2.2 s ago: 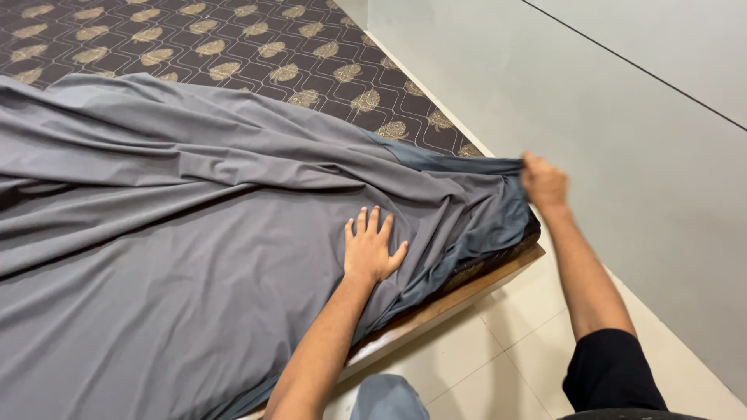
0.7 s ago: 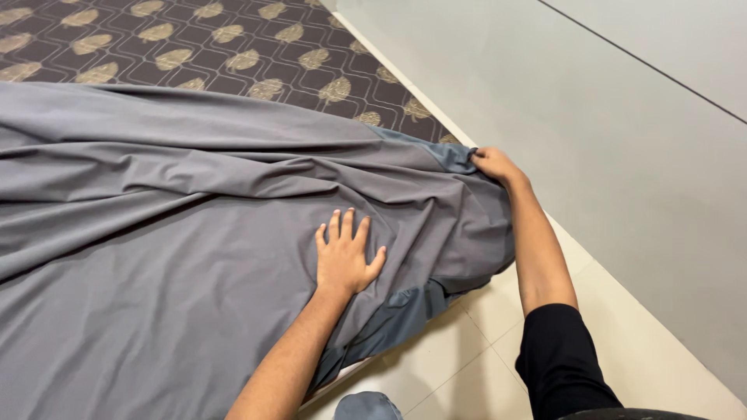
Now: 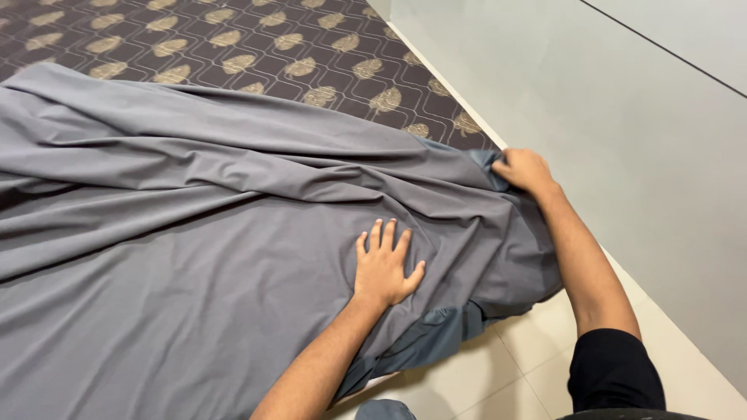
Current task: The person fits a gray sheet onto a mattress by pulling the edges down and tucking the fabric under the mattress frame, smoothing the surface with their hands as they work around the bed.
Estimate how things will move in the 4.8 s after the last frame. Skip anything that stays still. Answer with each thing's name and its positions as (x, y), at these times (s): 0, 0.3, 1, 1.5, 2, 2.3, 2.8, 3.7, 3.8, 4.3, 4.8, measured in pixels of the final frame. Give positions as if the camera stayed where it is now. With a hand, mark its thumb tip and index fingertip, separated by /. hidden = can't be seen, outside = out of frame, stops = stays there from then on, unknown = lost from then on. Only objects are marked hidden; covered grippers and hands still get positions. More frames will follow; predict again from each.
gray fitted sheet: (239, 222) (245, 221) (231, 230) (217, 242) (188, 259) (171, 259) (145, 283) (49, 355) (49, 355) (48, 339) (59, 334)
left hand: (421, 264)/(406, 229) (420, 267)/(405, 230) (418, 266)/(403, 232) (414, 285)/(390, 242) (337, 391)/(326, 327) (339, 392)/(331, 332) (338, 398)/(326, 332) outside outside outside outside
right hand: (498, 164)/(505, 158) (500, 144)/(509, 145) (548, 271)/(564, 274) (584, 240)/(585, 247) (578, 251)/(577, 257) (584, 260)/(596, 266) (408, 290)/(406, 249) outside outside outside outside/(328, 406)

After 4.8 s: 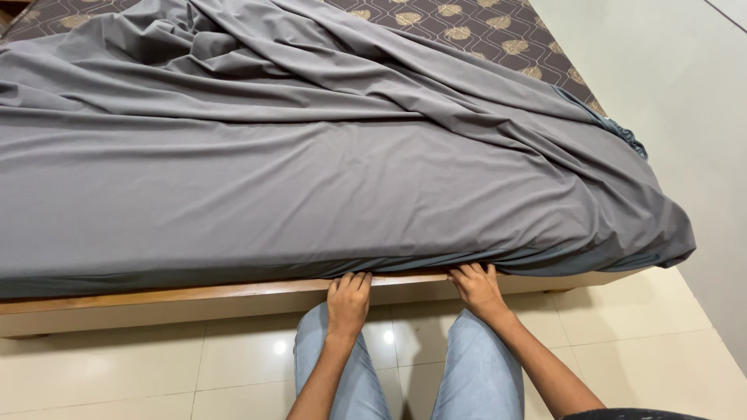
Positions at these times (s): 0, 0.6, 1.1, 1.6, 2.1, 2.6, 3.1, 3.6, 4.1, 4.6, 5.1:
gray fitted sheet: (321, 140) (320, 141) (314, 143) (318, 144) (319, 146) (318, 153) (311, 153) (304, 154) (297, 153) (304, 150) (313, 148)
left hand: (365, 285)/(368, 272) (369, 284)/(370, 275) (378, 281)/(377, 279) (350, 290)/(343, 278) (356, 291)/(343, 282) (324, 304)/(306, 282) (319, 299)/(310, 282) (265, 295)/(231, 278) (242, 294)/(215, 279) (225, 290)/(198, 280) (187, 284)/(160, 279)
right hand: (452, 281)/(451, 269) (447, 278)/(445, 267) (395, 280)/(394, 271) (435, 283)/(430, 270) (407, 294)/(425, 285) (362, 316)/(370, 280) (359, 309)/(362, 287) (331, 307)/(335, 269) (270, 328)/(274, 272) (281, 327)/(273, 289) (263, 328)/(254, 271)

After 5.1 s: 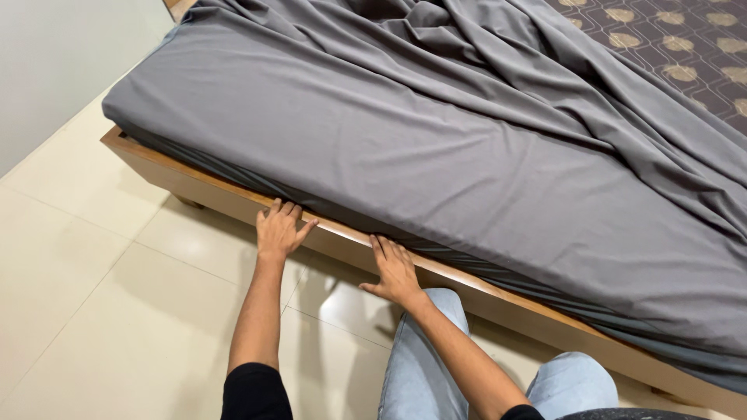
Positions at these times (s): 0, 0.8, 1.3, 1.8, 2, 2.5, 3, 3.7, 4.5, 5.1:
gray fitted sheet: (473, 146) (463, 150) (480, 153) (487, 151) (490, 149) (491, 150) (493, 154) (497, 151) (484, 150) (478, 148)
left hand: (317, 221)/(297, 207) (425, 285)/(419, 281) (471, 302)/(481, 293) (483, 304)/(492, 295) (489, 310)/(500, 301) (491, 311)/(500, 303) (494, 310)/(496, 297) (489, 319)/(490, 302) (450, 313)/(452, 290) (396, 274)/(398, 256)
right hand: (362, 286)/(375, 235) (500, 316)/(510, 296) (558, 342)/(555, 321) (589, 341)/(590, 330) (587, 338)/(592, 331) (544, 335)/(551, 323) (581, 350)/(582, 336) (545, 358)/(578, 330) (486, 333)/(503, 310) (455, 313)/(471, 287)

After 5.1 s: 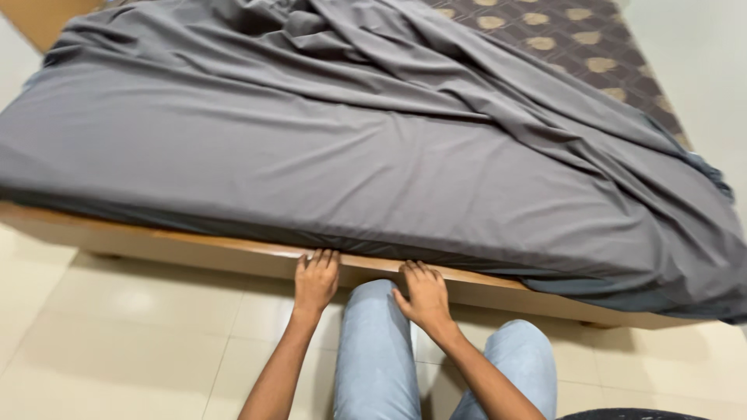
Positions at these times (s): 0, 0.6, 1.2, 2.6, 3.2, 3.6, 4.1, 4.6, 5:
gray fitted sheet: (379, 134) (367, 135) (354, 136) (351, 124) (393, 131) (438, 124) (477, 129) (448, 139) (430, 146)
left hand: (335, 270)/(332, 252) (250, 264)/(246, 235) (201, 242)/(188, 219) (311, 149)/(297, 126) (464, 196)/(449, 167) (466, 192)/(453, 163) (530, 208)/(517, 180) (552, 205)/(540, 175) (556, 205)/(543, 177)
right hand: (394, 291)/(403, 263) (319, 294)/(326, 246) (262, 283)/(259, 231) (432, 190)/(438, 160) (443, 193)/(447, 164) (559, 220)/(562, 189) (636, 230)/(643, 205) (675, 189)/(685, 186) (714, 165)/(719, 167)

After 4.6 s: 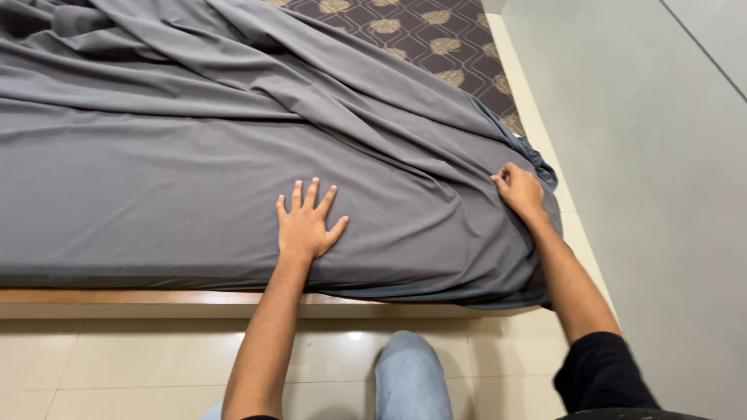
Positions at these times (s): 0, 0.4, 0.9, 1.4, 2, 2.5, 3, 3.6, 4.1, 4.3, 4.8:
gray fitted sheet: (257, 146) (251, 152) (287, 154) (282, 145) (248, 152) (231, 151) (221, 153) (208, 155) (202, 163) (211, 162) (203, 166)
left hand: (344, 219)/(332, 185) (349, 219)/(337, 187) (351, 216)/(338, 183) (348, 215)/(336, 183) (344, 214)/(330, 183) (329, 269)/(325, 266) (304, 316)/(306, 297) (301, 315)/(307, 295) (302, 320)/(304, 296) (303, 323)/(305, 296) (258, 326)/(248, 305)
right hand: (494, 178)/(506, 173) (533, 147)/(538, 149) (561, 234)/(565, 238) (576, 207)/(569, 214) (418, 303)/(405, 287) (408, 309)/(420, 288) (435, 314)/(451, 300) (419, 322)/(437, 300) (363, 324)/(367, 294) (357, 330)/(378, 294) (323, 338)/(325, 315)

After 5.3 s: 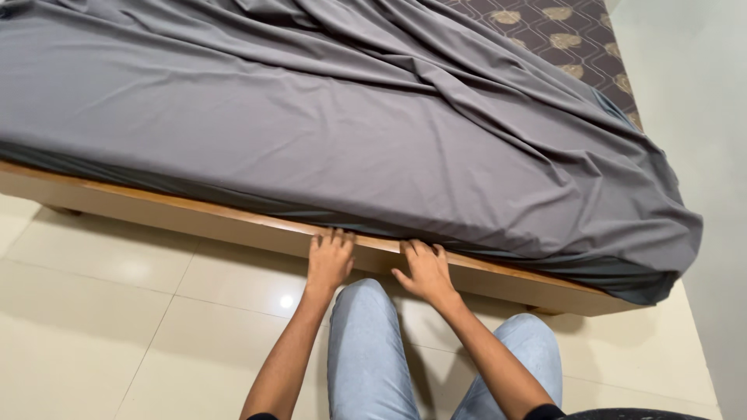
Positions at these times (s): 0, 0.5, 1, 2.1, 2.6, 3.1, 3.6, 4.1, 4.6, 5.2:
gray fitted sheet: (356, 123) (345, 120) (340, 115) (355, 112) (359, 100) (386, 107) (408, 108) (427, 108) (409, 130) (413, 134)
left hand: (352, 263)/(346, 234) (340, 260)/(334, 228) (306, 250)/(289, 214) (383, 171)/(369, 143) (304, 134)/(281, 115) (317, 116)/(296, 93) (469, 129)/(456, 108) (513, 179)/(499, 144) (521, 172)/(509, 134) (519, 173)/(519, 134)
right hand: (391, 272)/(404, 241) (366, 271)/(373, 235) (391, 265)/(404, 238) (501, 192)/(516, 167) (500, 180)/(515, 153) (502, 175)/(517, 149) (504, 180)/(519, 153) (524, 169)/(541, 137) (545, 120)/(552, 118) (585, 66)/(585, 65)

